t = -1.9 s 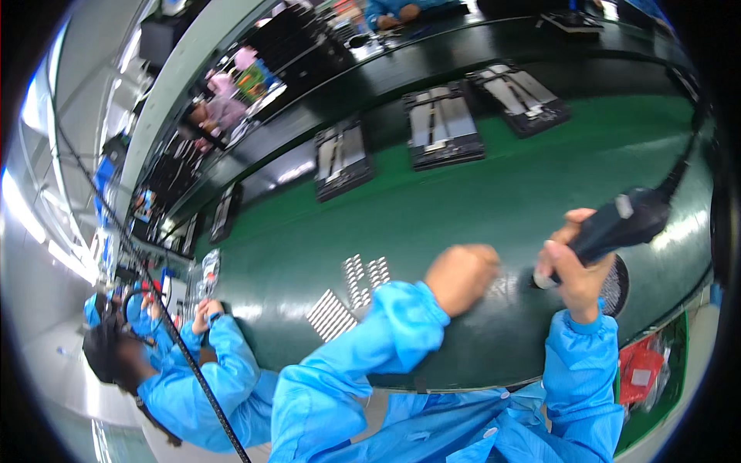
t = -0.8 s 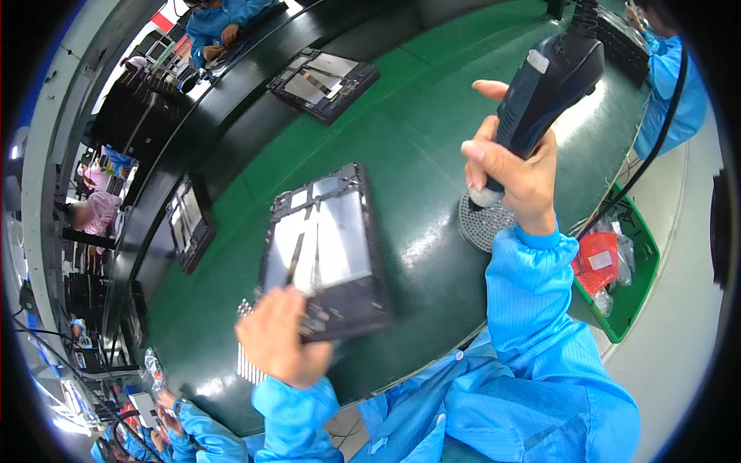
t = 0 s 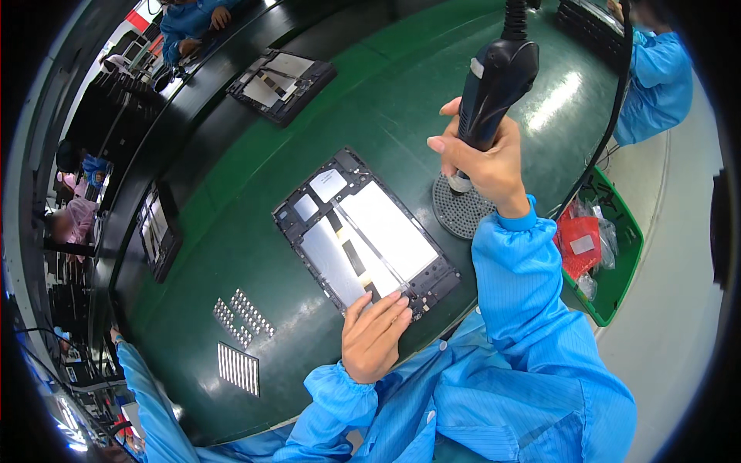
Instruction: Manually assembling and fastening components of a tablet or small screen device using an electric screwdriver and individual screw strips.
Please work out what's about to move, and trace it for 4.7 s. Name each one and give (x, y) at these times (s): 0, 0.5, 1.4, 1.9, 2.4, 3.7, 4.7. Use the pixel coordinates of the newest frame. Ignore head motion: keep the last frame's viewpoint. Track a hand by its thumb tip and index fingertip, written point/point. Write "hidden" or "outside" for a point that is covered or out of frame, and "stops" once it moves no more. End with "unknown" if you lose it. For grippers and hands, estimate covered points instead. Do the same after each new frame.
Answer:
black electric screwdriver: (491, 98) (512, 101) (273, 154) (267, 163) (262, 172) (385, 126) (498, 92)
strip of small metal clips: (252, 314) (252, 314) (252, 314) (252, 314) (252, 314) (285, 288) (296, 283)
left hand: (401, 322)/(405, 313) (335, 298)/(332, 289) (316, 251)/(314, 250) (317, 247)/(316, 250) (315, 250)/(316, 251) (290, 302)/(273, 294) (291, 311)/(267, 298)
right hand: (432, 143)/(445, 112) (446, 138)/(457, 106) (246, 239)/(237, 194) unknown

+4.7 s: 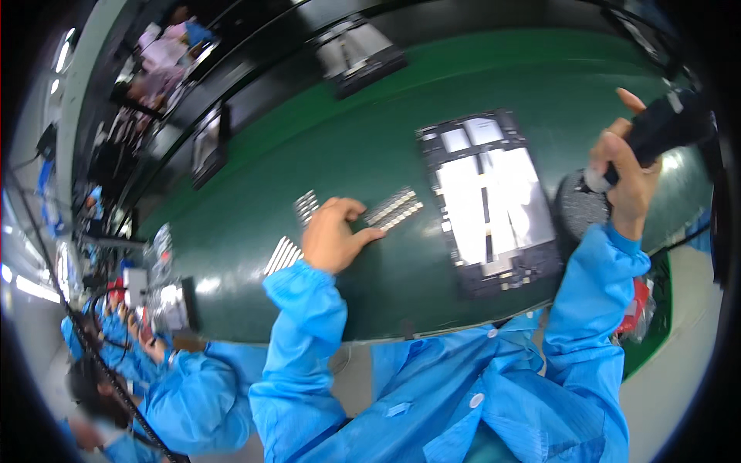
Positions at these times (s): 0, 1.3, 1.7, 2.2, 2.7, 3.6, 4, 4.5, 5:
black electric screwdriver: (651, 133) (629, 132) (649, 131) (520, 88) (486, 73) (477, 81) (609, 99) (538, 120) (494, 118)
open tablet chassis: (490, 203) (490, 203) (490, 203) (490, 203) (490, 203) (490, 203) (485, 163) (404, 32) (404, 32)
open tablet chassis: (359, 56) (359, 56) (359, 56) (359, 56) (359, 56) (359, 56) (359, 56) (359, 56) (273, 72)
left hand: (380, 234)/(358, 213) (368, 225)/(367, 221) (436, 240)/(437, 229) (416, 224)/(417, 216) (389, 214)/(398, 204) (412, 226)/(418, 213) (494, 254)/(499, 226) (354, 94)/(355, 86) (250, 119)/(245, 104)
right hand: (607, 133)/(614, 89) (578, 141)/(590, 124) (582, 131)/(594, 108) (450, 130)/(461, 100) (419, 118)/(427, 89) (409, 134)/(417, 105) (537, 105)/(554, 70) (480, 152)/(492, 119) (467, 148)/(482, 105)

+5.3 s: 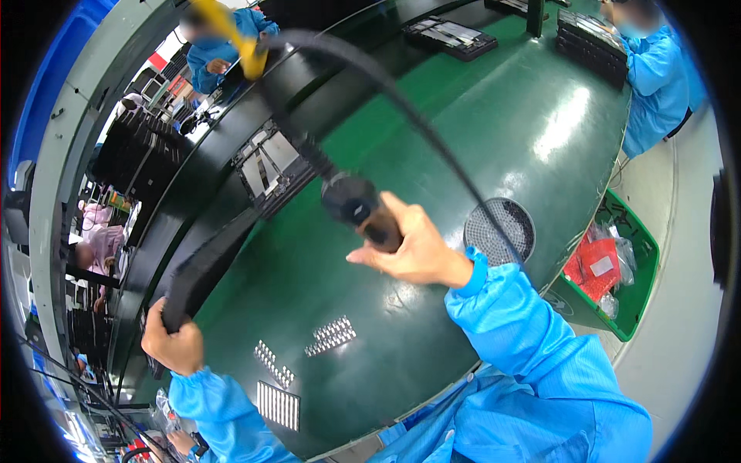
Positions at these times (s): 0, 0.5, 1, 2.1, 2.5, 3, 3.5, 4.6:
black electric screwdriver: (361, 211) (525, 147) (510, 146) (445, 195) (329, 211) (319, 220) (316, 236) (515, 152)
open tablet chassis: (211, 266) (397, 292) (406, 279) (407, 291) stops
left hand: (174, 315)/(164, 301) (423, 364)/(412, 340) (446, 359)/(451, 348) (357, 298)/(355, 298) (356, 292)/(353, 292) (356, 292)/(358, 294) (334, 293)/(336, 297) (320, 344)/(305, 335)
right hand: (355, 260)/(356, 209) (465, 186)/(478, 155) (458, 193)/(469, 159) (372, 267)/(371, 215) (301, 289)/(293, 250) (295, 285)/(290, 251) (296, 301)/(289, 271) (459, 198)/(470, 162)

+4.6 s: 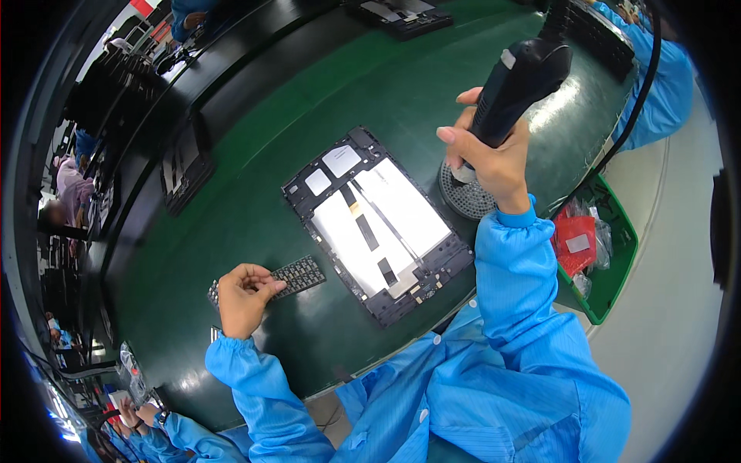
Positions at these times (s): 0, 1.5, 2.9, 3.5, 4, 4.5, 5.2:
black electric screwdriver: (512, 95) (265, 125) (268, 138) (400, 108) (316, 188) (292, 204) (532, 64)
open tablet chassis: (377, 226) (377, 226) (397, 216) (321, 133) (230, 124) (204, 152) (204, 152)
open tablet chassis: (399, 12) (399, 12) (399, 12) (399, 12) (399, 12) (347, 29) (361, 175)
strip of small metal clips: (292, 278) (290, 273) (275, 280) stops
left hand: (280, 286)/(265, 276) (285, 265)/(279, 257) (376, 305)/(371, 285) (327, 210)/(309, 188) (298, 118)/(288, 93) (307, 82)/(307, 47) (350, 274)/(343, 228)
right hand: (445, 132)/(461, 98) (240, 202)/(241, 164) (247, 212)/(243, 174) (346, 156)/(350, 116) (319, 222)/(316, 191) (320, 228)/(309, 192) (455, 143)/(448, 69)

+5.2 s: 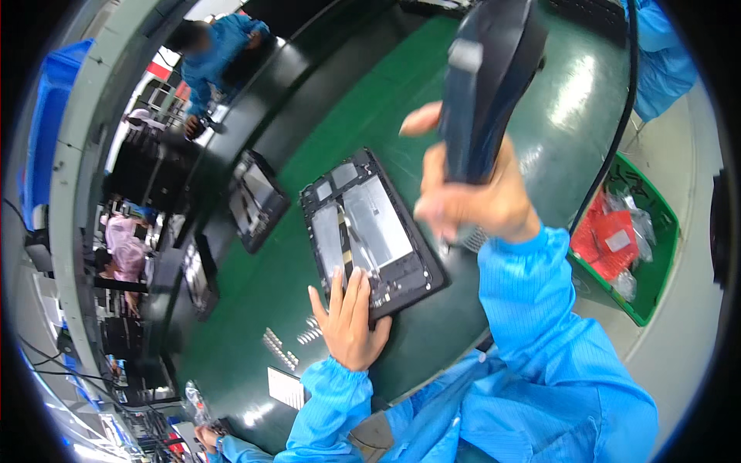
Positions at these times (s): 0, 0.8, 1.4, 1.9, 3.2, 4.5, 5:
black electric screwdriver: (486, 98) (489, 112) (508, 121) (362, 204) (308, 211) (493, 125) (473, 130)
open tablet chassis: (368, 235) (402, 259) (405, 265) stops
strip of small metal clips: (310, 331) (310, 331) (310, 331) (310, 331) (310, 331) (322, 321) (322, 319)
left hand: (380, 317)/(366, 279) (441, 345)/(448, 332) (373, 323)/(366, 316) (353, 270)/(354, 269) (356, 266)/(357, 269) (314, 321)/(309, 318) (315, 321)/(308, 322)
right hand: (418, 215)/(405, 134) (437, 164)/(448, 128) (444, 166)/(452, 125) (316, 273)/(302, 219) (297, 267)/(285, 239) (431, 177)/(446, 140) (421, 181)/(436, 149)

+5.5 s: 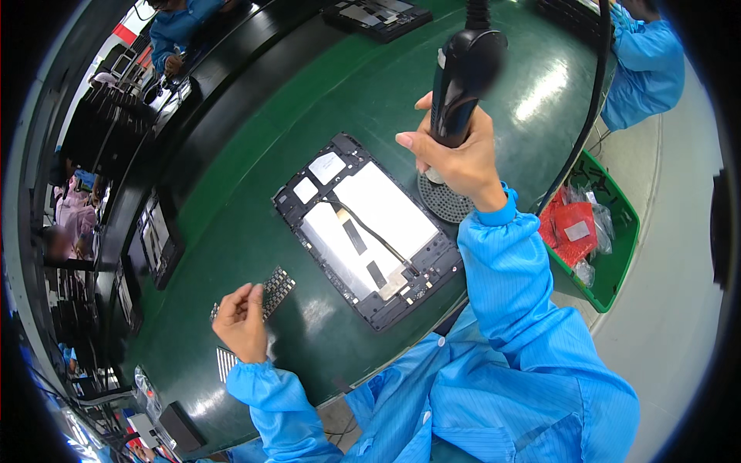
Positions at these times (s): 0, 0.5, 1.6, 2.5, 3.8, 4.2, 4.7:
black electric screwdriver: (461, 93) (432, 102) (254, 147) (388, 84) (277, 227) (290, 183) (490, 56)
open tablet chassis: (367, 231) (367, 231) (367, 231) (357, 213) (209, 138) stops
open tablet chassis: (376, 16) (376, 16) (376, 16) (376, 16) (323, 43) (296, 68) (341, 219)
left hand: (259, 290)/(252, 287) (338, 285)/(334, 274) (326, 280)/(326, 271) (403, 303)/(390, 281) (311, 93)/(312, 70) (262, 127)/(259, 103) (363, 310)/(350, 274)
right hand: (401, 137)/(418, 108) (343, 161)/(354, 98) (238, 217)/(237, 182) (313, 137)/(330, 79) (297, 249)/(286, 207) (294, 215)/(304, 193) (415, 101)/(431, 72)

